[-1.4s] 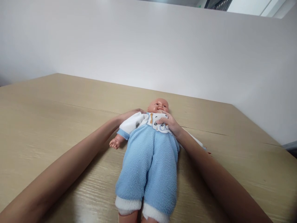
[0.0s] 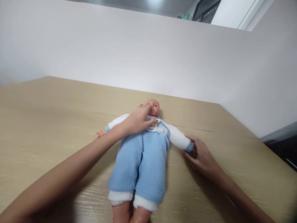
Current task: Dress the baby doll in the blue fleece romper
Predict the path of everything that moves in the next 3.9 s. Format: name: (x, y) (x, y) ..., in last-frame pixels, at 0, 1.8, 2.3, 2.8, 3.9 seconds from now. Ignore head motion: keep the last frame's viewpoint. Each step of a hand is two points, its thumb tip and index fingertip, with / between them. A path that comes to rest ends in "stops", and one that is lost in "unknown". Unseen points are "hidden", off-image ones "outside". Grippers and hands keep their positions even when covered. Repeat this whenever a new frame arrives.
left hand: (154, 118)/(153, 115) (163, 120)/(159, 121) (159, 117)/(159, 116) (155, 117)/(157, 115) (131, 125)/(129, 124)
right hand: (183, 148)/(184, 137) (169, 124)/(170, 130) unknown

